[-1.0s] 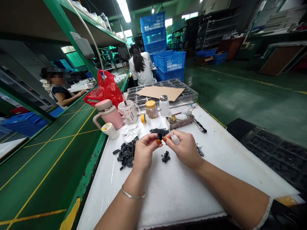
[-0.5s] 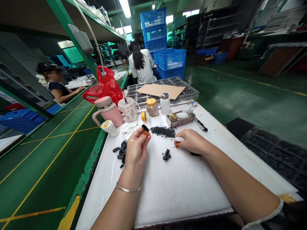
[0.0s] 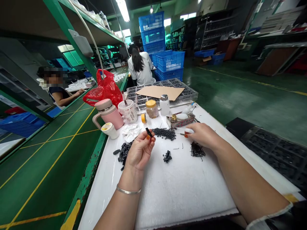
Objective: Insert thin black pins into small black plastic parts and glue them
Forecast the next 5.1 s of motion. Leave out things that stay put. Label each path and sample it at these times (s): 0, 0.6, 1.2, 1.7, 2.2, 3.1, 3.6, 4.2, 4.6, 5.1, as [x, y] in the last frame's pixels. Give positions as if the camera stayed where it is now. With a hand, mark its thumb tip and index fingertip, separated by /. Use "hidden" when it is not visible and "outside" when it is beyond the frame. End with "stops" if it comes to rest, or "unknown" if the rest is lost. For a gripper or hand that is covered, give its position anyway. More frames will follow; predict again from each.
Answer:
white glue bottle: [189, 131] [184, 143] [181, 139] [178, 138] [177, 135] [175, 137] [176, 142] [191, 125] [191, 129] [178, 140]
small black plastic part: [149, 133] [156, 135] [158, 136] [157, 134] [158, 138] [155, 138] [156, 138] [140, 128] [139, 128] [142, 130]
thin metal tool: [183, 134] [171, 140] [170, 135] [169, 135] [167, 141] [162, 140] [162, 142] [180, 129] [189, 133] [189, 133]
left hand: [152, 137]/[150, 132] [159, 139]/[156, 134] [160, 139]/[157, 136] [158, 138]/[150, 128] [159, 141]/[154, 128] [157, 138]/[149, 126] [158, 138]/[152, 126] [142, 131]/[136, 127] [143, 133]/[138, 129] [144, 134]/[141, 130]
right hand: [189, 135]/[187, 135] [175, 143]/[170, 141] [173, 142]/[171, 144] [171, 139]/[170, 138] [168, 140]/[170, 146] [165, 143]/[168, 140] [166, 142]/[167, 149] [181, 129]/[184, 134] [190, 133]/[185, 130] [178, 144]/[176, 146]

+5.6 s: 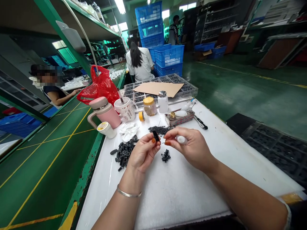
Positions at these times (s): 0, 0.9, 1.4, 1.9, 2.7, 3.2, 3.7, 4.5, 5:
white glue bottle: [181, 139] [180, 139] [185, 133] [185, 137] [179, 148] [177, 153] [177, 143] [188, 125] [187, 126]
small black plastic part: [156, 136] [162, 137] [160, 136] [161, 138] [163, 138] [161, 139] [162, 139] [158, 137] [160, 138]
thin black pin: [163, 142] [166, 140] [166, 137] [166, 141] hidden hidden hidden hidden hidden
left hand: [157, 139]/[155, 135] [163, 141]/[160, 138] [160, 139]/[157, 135] [163, 142]/[160, 137] [164, 143]/[161, 138] [164, 145]/[160, 139] [164, 143]/[161, 139] [160, 139]/[160, 136] [162, 140]/[162, 137]
right hand: [167, 142]/[165, 138] [168, 139]/[167, 130] [171, 136]/[168, 124] [168, 138]/[169, 128] [172, 140]/[169, 142] [170, 144]/[169, 148] [167, 142]/[168, 142] [180, 127]/[185, 122] [180, 129]/[181, 126]

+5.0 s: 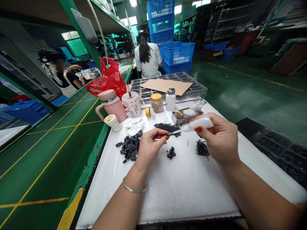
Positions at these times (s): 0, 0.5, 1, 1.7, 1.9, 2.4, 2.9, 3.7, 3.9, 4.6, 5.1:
white glue bottle: [200, 124] [198, 125] [199, 125] [199, 125] [199, 125] [202, 122] [203, 115] [186, 136] [188, 134] [193, 131] [194, 129]
small black plastic part: [168, 134] [168, 135] [168, 135] [168, 135] [168, 135] [168, 135] [167, 133] [175, 141] [175, 137] [182, 132] [182, 131]
left hand: [170, 137]/[169, 134] [170, 137]/[169, 134] [170, 137]/[170, 135] [170, 137]/[170, 134] [170, 137]/[170, 134] [170, 137]/[169, 134] [168, 135]/[167, 132] [173, 140]/[170, 132] [170, 137]/[168, 131] [136, 121]/[131, 118] [165, 133]/[170, 136]
right hand: [192, 126]/[193, 124] [191, 125]/[192, 124] [192, 127]/[193, 125] [190, 127]/[193, 126] [191, 127]/[193, 126] [198, 122]/[196, 122] [197, 119]/[204, 113] [174, 138]/[176, 141] [175, 134]/[178, 138] [181, 128]/[183, 131] [182, 126]/[183, 131]

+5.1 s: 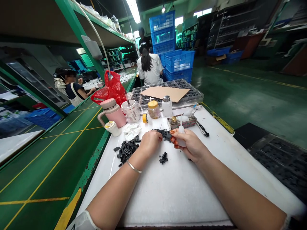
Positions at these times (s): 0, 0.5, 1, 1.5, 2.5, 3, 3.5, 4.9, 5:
white glue bottle: [181, 135] [180, 138] [176, 142] [176, 143] [176, 149] [175, 150] stops
small black plastic part: [171, 137] [166, 144] [159, 148] [157, 148] [158, 153] [158, 154] stops
left hand: [160, 139]/[164, 141] [159, 136]/[157, 137] [158, 143]/[158, 141] [156, 144]/[156, 144] [158, 148]/[159, 149] [159, 148]/[159, 149] stops
right hand: [170, 132]/[173, 137] [165, 138]/[168, 143] [161, 145]/[166, 150] [162, 147]/[167, 151] [160, 154]/[164, 156] [160, 153]/[165, 156] [161, 155]/[166, 157] stops

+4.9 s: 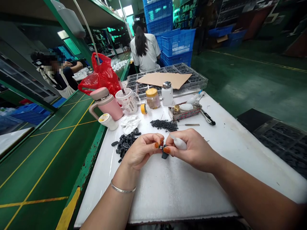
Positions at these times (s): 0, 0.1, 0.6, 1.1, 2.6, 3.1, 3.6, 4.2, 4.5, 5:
white glue bottle: [179, 143] [178, 143] [179, 136] [178, 144] hidden hidden hidden [183, 144] [177, 146] [177, 148]
small black plastic part: [165, 153] [165, 152] [166, 146] [172, 159] stops
small black plastic part: hidden hidden hidden hidden [151, 132] [154, 134] [154, 135] [160, 139] stops
left hand: [162, 144]/[160, 146] [163, 144]/[161, 145] [156, 133]/[154, 130] [136, 125]/[137, 125] [153, 135]/[156, 128] [154, 139]/[158, 130] [154, 139]/[157, 129] [161, 141]/[162, 132] stops
right hand: [167, 150]/[173, 154] [167, 149]/[173, 153] [166, 142]/[173, 145] [175, 154]/[179, 153] unknown

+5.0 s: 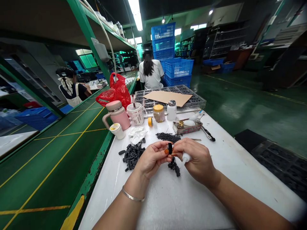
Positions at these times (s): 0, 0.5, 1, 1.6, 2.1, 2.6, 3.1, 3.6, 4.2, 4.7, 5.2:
white glue bottle: [186, 158] [181, 161] [179, 160] [186, 143] [196, 137] [191, 151] [182, 158] [184, 150] [182, 148] stops
small black plastic part: [170, 148] [170, 148] [170, 147] [158, 138] [156, 137] [159, 141] [163, 142] [162, 141] [161, 141] [160, 143] [162, 144]
thin metal tool: [195, 139] [195, 139] [195, 139] [193, 139] [192, 139] [176, 147] [176, 150] [173, 148] [170, 147] [170, 146] [170, 149]
left hand: [170, 152]/[172, 144] [171, 151]/[172, 143] [172, 151]/[172, 143] [160, 142]/[157, 137] [158, 142]/[155, 137] [161, 145]/[160, 139] [164, 145]/[162, 140] [163, 143]/[161, 136] [162, 142]/[154, 132] [161, 142]/[155, 132] [162, 144]/[157, 131]
right hand: [175, 153]/[175, 154] [179, 153]/[175, 155] [178, 153]/[173, 155] [181, 148]/[182, 151] [195, 141]/[192, 138] [182, 150]/[177, 148] [180, 154]/[175, 153] [175, 150]/[174, 154] [172, 147]/[174, 150] [170, 149]/[173, 147] [171, 150]/[173, 155]

